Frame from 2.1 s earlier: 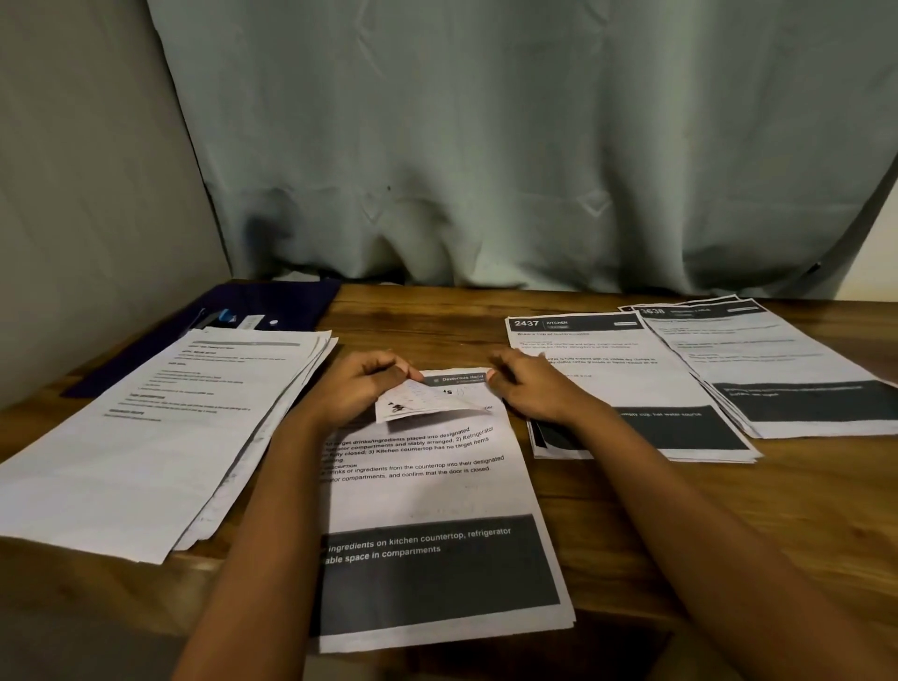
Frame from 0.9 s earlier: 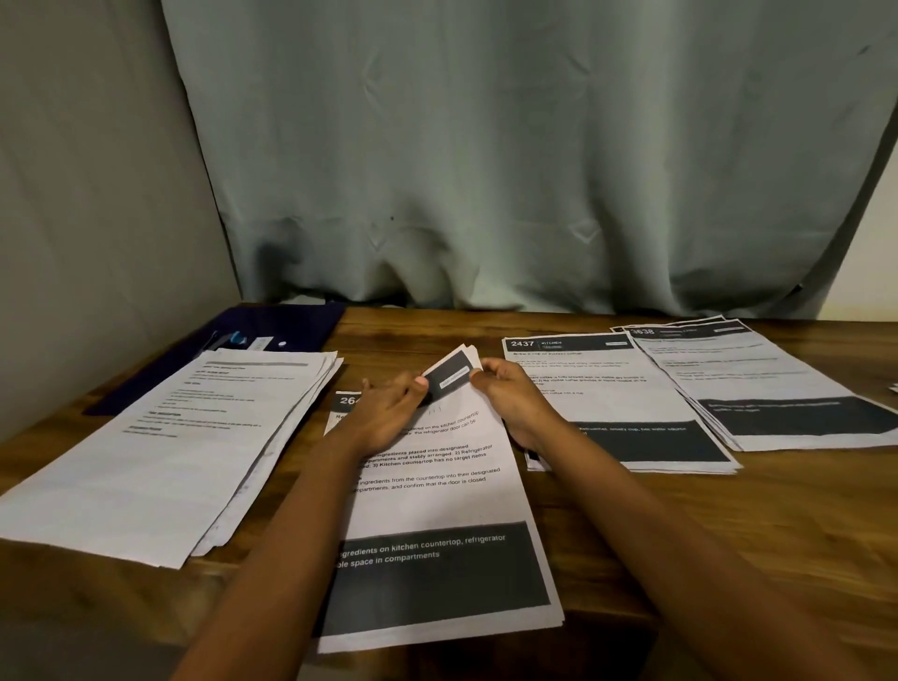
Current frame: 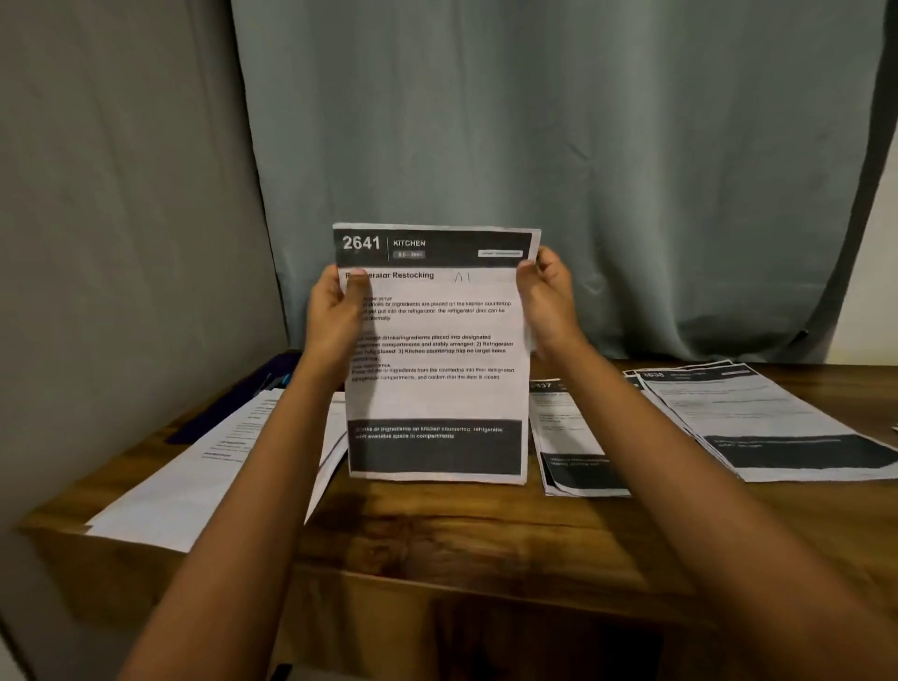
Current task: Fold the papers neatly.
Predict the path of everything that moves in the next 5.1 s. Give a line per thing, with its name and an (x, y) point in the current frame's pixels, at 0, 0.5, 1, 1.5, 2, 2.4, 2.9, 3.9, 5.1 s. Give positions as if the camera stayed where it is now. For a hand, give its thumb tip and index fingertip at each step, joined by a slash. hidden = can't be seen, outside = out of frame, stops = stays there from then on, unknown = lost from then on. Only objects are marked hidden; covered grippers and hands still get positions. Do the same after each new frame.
paper stack with dark bands, headed 2641: (436, 354) (434, 360) (437, 391) (435, 419) (423, 422) (418, 414) (446, 401) (454, 422) (446, 424)
stack of white printed papers: (217, 463) (217, 463) (217, 463) (217, 463) (217, 463) (217, 463) (217, 463) (217, 463) (260, 468)
left hand: (363, 267)/(369, 273) (366, 283)/(374, 279) (355, 247)/(372, 220) (356, 284)/(367, 274) (344, 296)/(349, 285) (344, 306)/(348, 297) (389, 379)/(401, 380) (396, 426)/(389, 412) (221, 452)/(178, 469)
right hand: (513, 261)/(504, 251) (521, 254)/(505, 260) (511, 271)/(496, 268) (495, 266)/(494, 243) (505, 276)/(495, 292) (494, 372)/(471, 377) (504, 391)/(493, 387) (492, 415)/(516, 387) (301, 478)/(314, 451)

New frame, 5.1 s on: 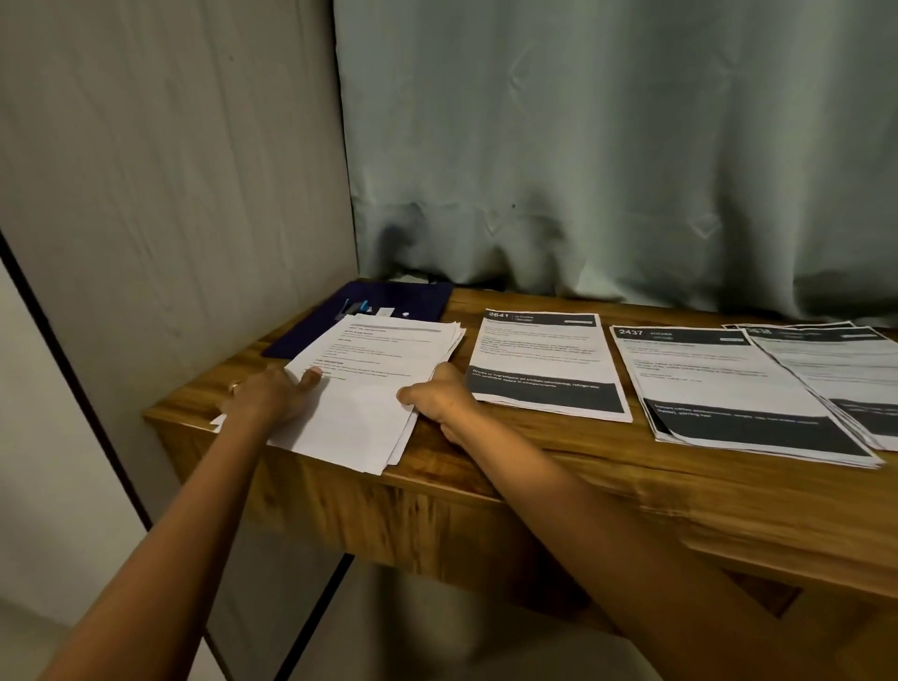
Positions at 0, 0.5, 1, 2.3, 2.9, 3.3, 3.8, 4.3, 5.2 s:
stack of white printed papers: (359, 386) (365, 385) (347, 390) (361, 387) (362, 387) (352, 397) (337, 408) (339, 402) (340, 386)
left hand: (321, 367)/(278, 380) (320, 384)/(271, 385) (295, 399)/(264, 394) (352, 344)/(321, 320) (365, 358)/(321, 324) (326, 386)/(276, 355) (246, 426)/(156, 398) (248, 417)/(156, 383) (397, 419)/(365, 387)
right hand: (403, 399)/(411, 374) (414, 401)/(421, 370) (408, 390)/(414, 361) (416, 379)/(405, 367) (410, 366)/(405, 353) (400, 377)/(404, 360) (394, 378)/(383, 367) (418, 361)/(428, 339) (460, 352)/(470, 351)

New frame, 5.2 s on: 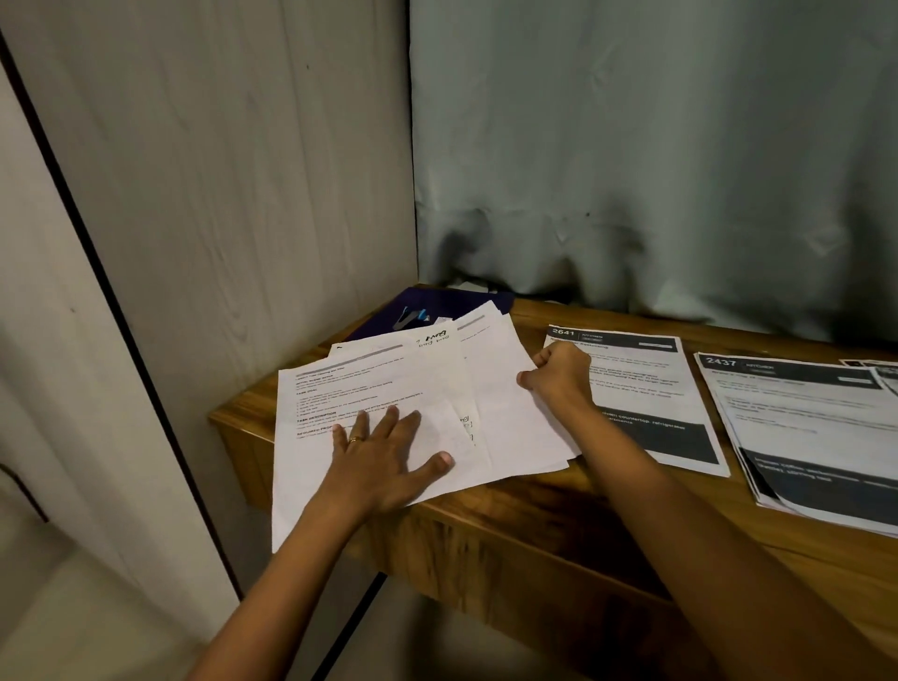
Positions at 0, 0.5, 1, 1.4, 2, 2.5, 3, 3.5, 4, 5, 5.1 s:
stack of white printed papers: (393, 414) (387, 408) (394, 414) (383, 417) (366, 412) (400, 401) (416, 404) (420, 404) (413, 403) stops
white sheet with short printed text: (505, 393) (520, 357) (570, 317) (547, 373) (507, 393) (466, 427) hidden hidden hidden hidden hidden
left hand: (451, 449)/(418, 405) (441, 454)/(414, 407) (439, 497)/(419, 415) (414, 499)/(409, 428) (362, 430)/(378, 402) (399, 456)/(416, 414) (416, 471)/(440, 435) (429, 476)/(447, 433) (416, 475)/(430, 429) (430, 500)/(435, 429) (429, 497)/(435, 429)
right hand: (521, 375)/(533, 375) (576, 322)/(577, 321) (636, 297)/(648, 297) (596, 341)/(606, 337) (560, 360)/(568, 359) (484, 379)/(477, 368) (513, 382)/(528, 373) (520, 384)/(534, 385) (524, 374)/(530, 372) (520, 384)/(523, 378) (510, 379)/(522, 376)

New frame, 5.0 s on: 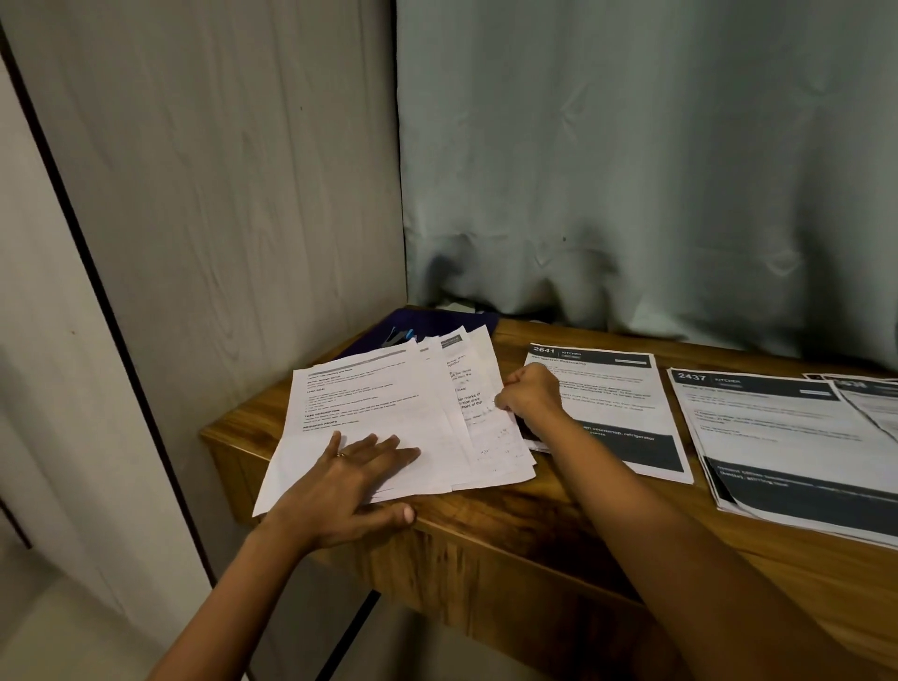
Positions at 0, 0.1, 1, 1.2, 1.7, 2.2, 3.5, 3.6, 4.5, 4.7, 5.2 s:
stack of white printed papers: (393, 418) (391, 419) (383, 420) (385, 421) (330, 421) (321, 397) (398, 391) (399, 373) (403, 325) (400, 292) (397, 331)
white sheet with QR code and photo: (487, 365) (484, 359) (561, 234) (527, 251) (436, 425) (414, 428) (405, 394) (407, 379) (403, 325) (400, 295) (397, 331)
left hand: (409, 508)/(417, 442) (408, 505)/(417, 443) (407, 486)/(417, 444) (408, 478)/(417, 443) (322, 410)/(296, 417) (347, 421)/(301, 423) (363, 388)/(341, 406) (352, 371)/(348, 382) (336, 278)/(324, 281) (335, 266)/(324, 262) (322, 321)/(318, 320)
right hand: (500, 399)/(503, 393) (490, 395)/(501, 391) (627, 233)/(630, 230) (590, 255)/(593, 256) (497, 385)/(498, 381) (477, 403)/(483, 398) (466, 388)/(465, 362) (472, 376)/(469, 353) (470, 310)/(467, 295) (469, 300)/(460, 284) (471, 326)/(470, 320)

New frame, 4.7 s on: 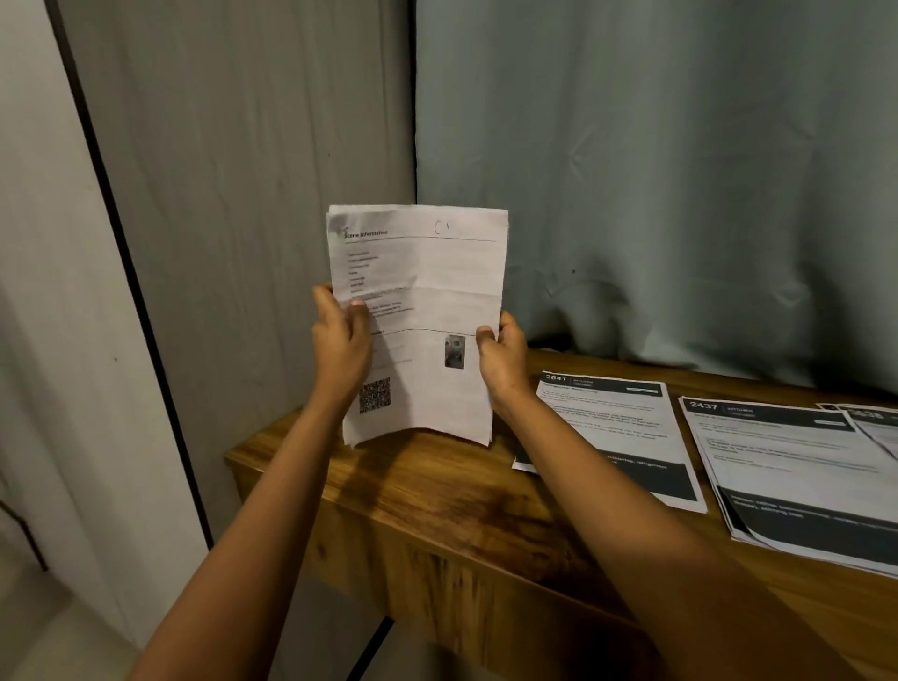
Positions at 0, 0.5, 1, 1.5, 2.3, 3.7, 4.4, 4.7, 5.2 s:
stack of white printed papers: (418, 323) (414, 359) (415, 451) (418, 454) (415, 477) (426, 483) stops
white sheet with QR code and photo: (418, 326) (414, 359) (415, 451) (418, 454) (415, 477) (426, 483) stops
left hand: (359, 299)/(349, 295) (344, 350)/(341, 349) (359, 437)/(342, 435) (364, 448)/(343, 436) (384, 421)/(366, 392) (401, 377)/(413, 365) (401, 386)/(412, 379) (405, 384)/(403, 366) (402, 384)/(416, 393)
right hand: (482, 331)/(474, 315) (485, 354)/(484, 349) (475, 434)/(478, 434) (468, 431)/(473, 426) (471, 414)/(469, 413) (468, 425)/(458, 412) (450, 421)/(471, 384) (457, 410)/(473, 371) (451, 399)/(456, 391)

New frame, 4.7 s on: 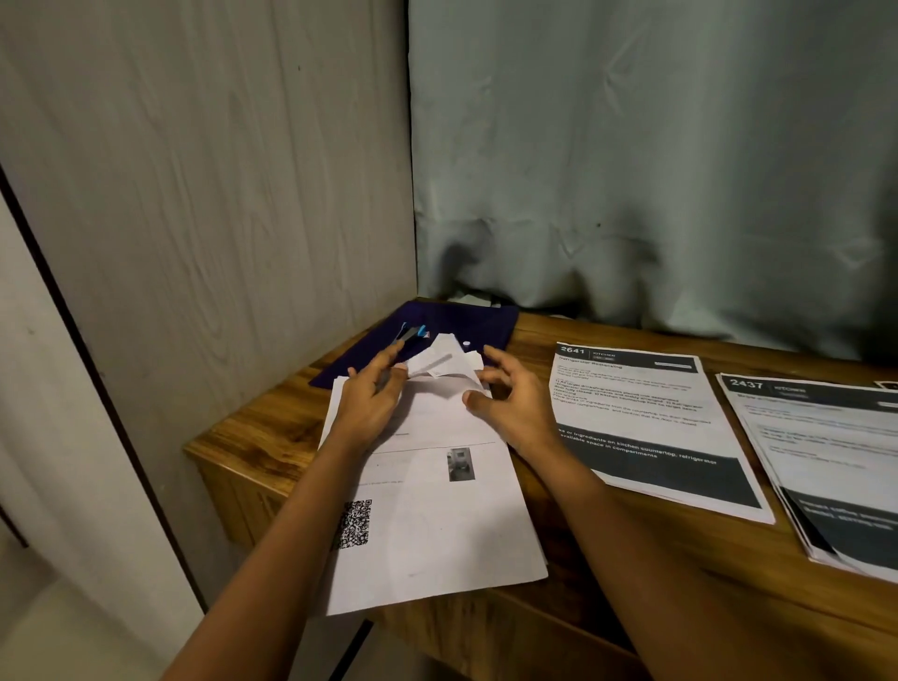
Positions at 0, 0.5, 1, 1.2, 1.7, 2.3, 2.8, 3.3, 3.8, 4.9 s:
left hand: (400, 361)/(398, 340) (397, 361)/(415, 371) (401, 362)/(398, 338) (401, 362)/(411, 341) (406, 363)/(416, 367) (409, 363)/(416, 368) (413, 363)/(419, 369) (412, 366)/(416, 373) (407, 358)/(415, 365) (412, 362)/(419, 371)
right hand: (464, 393)/(483, 346) (458, 382)/(463, 370) (455, 397)/(469, 357) (453, 410)/(450, 389) (461, 367)/(454, 364) (432, 366)/(431, 358) (447, 349)/(445, 349) (464, 357)/(457, 363) (438, 407)/(439, 360) (445, 375)/(440, 373)

